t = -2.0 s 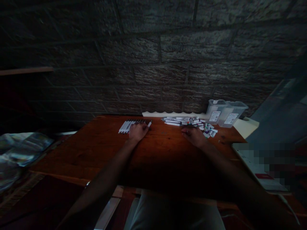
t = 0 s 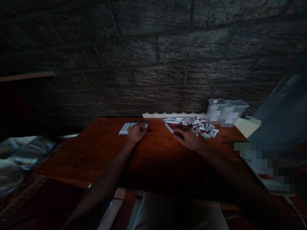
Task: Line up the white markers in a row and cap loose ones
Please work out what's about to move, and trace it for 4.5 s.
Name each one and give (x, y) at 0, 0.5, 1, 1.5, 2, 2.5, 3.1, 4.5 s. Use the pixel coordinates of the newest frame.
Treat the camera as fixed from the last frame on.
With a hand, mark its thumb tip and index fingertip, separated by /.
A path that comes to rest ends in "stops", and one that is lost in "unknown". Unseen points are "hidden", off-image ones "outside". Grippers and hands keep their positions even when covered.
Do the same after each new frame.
white marker: (169, 128) (169, 129) (162, 132) (159, 133) (158, 133) (155, 131) (151, 129) (148, 128)
left hand: (145, 129)/(144, 126) (145, 128)/(145, 126) (156, 131)/(161, 126) (154, 134)/(163, 132) (158, 135)/(160, 130) (152, 133)/(149, 134) (150, 130)/(150, 130) (148, 129)/(146, 128)
right hand: (175, 135)/(173, 131) (178, 133)/(176, 130) (174, 138)/(169, 132) (182, 134)/(179, 133) stops

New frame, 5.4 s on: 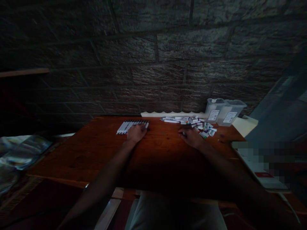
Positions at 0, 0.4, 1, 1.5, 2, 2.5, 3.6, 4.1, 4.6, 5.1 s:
white marker: (171, 121) (171, 121) (171, 121) (171, 121) (171, 121) (171, 121) (171, 122) (170, 124) (161, 128) (151, 133)
left hand: (147, 129)/(146, 128) (143, 128)/(143, 128) (141, 127)/(141, 127) (140, 128)/(141, 128) (140, 129)/(141, 129) (141, 128)/(141, 128) (137, 122)/(137, 122) (128, 122)/(129, 121) (158, 132)/(159, 130) (152, 130)/(148, 131)
right hand: (181, 134)/(178, 133) (181, 134)/(178, 134) (180, 134)/(178, 134) (181, 134)/(178, 133) (181, 134)/(178, 133) (180, 134)/(178, 133) (178, 130)/(177, 123) (174, 128)/(175, 128) (178, 134)/(176, 134) (185, 133)/(181, 133)

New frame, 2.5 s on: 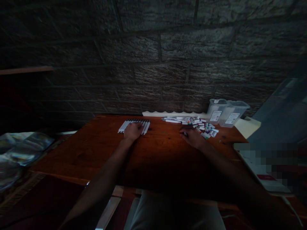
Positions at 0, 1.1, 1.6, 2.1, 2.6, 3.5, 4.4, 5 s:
white marker: (173, 121) (172, 122) (171, 124) (162, 128) (152, 132) (149, 129) (149, 129) (150, 127)
left hand: (142, 127)/(142, 127) (138, 121)/(138, 121) (129, 121)/(130, 120) (159, 132)/(160, 130) (153, 130)/(149, 130) (149, 125)/(147, 125) (148, 127)/(147, 128) (149, 127)/(147, 124)
right hand: (181, 134)/(179, 133) (179, 130)/(178, 123) (175, 128)/(175, 128) (179, 134)/(177, 134) (186, 133)/(182, 133) (184, 135)/(181, 135) stops

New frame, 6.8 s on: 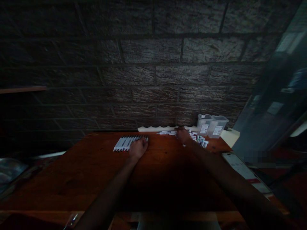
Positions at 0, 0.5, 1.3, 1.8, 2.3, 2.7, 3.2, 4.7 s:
white marker: hidden hidden (174, 139) (161, 154) (162, 156) (152, 150) (152, 144) (149, 144)
white marker: (165, 134) (162, 137) (162, 140) stops
left hand: (146, 143)/(145, 144) (146, 141)/(144, 144) (150, 142)/(148, 144) (152, 144)/(151, 146) (164, 154)/(163, 152) (153, 148)/(155, 148) (151, 146)/(152, 146) (141, 139)/(141, 138)
right hand: (177, 135)/(175, 131) (174, 137)/(172, 135) (175, 142)/(173, 139) (168, 156)/(160, 153) (172, 150)/(168, 150) (173, 150)/(169, 150) (173, 150)/(169, 150) (165, 151)/(164, 148)

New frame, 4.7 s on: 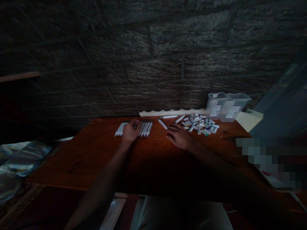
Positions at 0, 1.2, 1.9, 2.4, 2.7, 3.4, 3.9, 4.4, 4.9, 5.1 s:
white marker: (164, 125) hidden (153, 128) (153, 129) (153, 128) (151, 128) (151, 128) (151, 128) hidden hidden
white marker: (180, 119) (180, 119) (180, 119) (180, 119) (181, 119) (178, 121) (167, 126) (171, 128) (155, 134) (153, 136)
left hand: (140, 124)/(140, 123) (160, 132)/(158, 136) (153, 131)/(155, 131) (153, 128)/(152, 126) (153, 129)/(152, 127) (149, 127)/(149, 126) (150, 127)/(150, 125) (153, 130)/(154, 130) (152, 129)/(153, 128) (155, 130)/(155, 129)
right hand: (167, 136)/(166, 133) (167, 137)/(166, 138) (168, 137)/(166, 137) (168, 137)/(166, 138) (173, 131)/(171, 124) (181, 126)/(177, 118) (171, 125)/(166, 124) (171, 133)/(170, 133) (166, 140)/(162, 138) (172, 136)/(169, 135)

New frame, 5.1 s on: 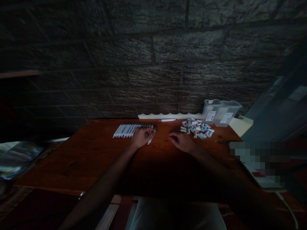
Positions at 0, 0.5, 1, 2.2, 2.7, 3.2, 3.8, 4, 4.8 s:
white marker: (151, 138) (153, 134) stops
white marker: (167, 120) (167, 120) (167, 120) (167, 120) (167, 128) (162, 129) (156, 132) stops
left hand: (153, 133)/(154, 132) (154, 131)/(153, 129) (153, 132)/(151, 126) (146, 129)/(149, 125) (145, 130)/(150, 127) (116, 127)/(118, 128) (121, 128)/(121, 127) (122, 128)/(120, 127) (124, 129)/(122, 128)
right hand: (170, 138)/(167, 138) (171, 138)/(168, 138) (171, 138)/(168, 138) (171, 124)/(170, 120) (170, 130)/(170, 129) (160, 134)/(159, 133) (157, 139)/(154, 134) stops

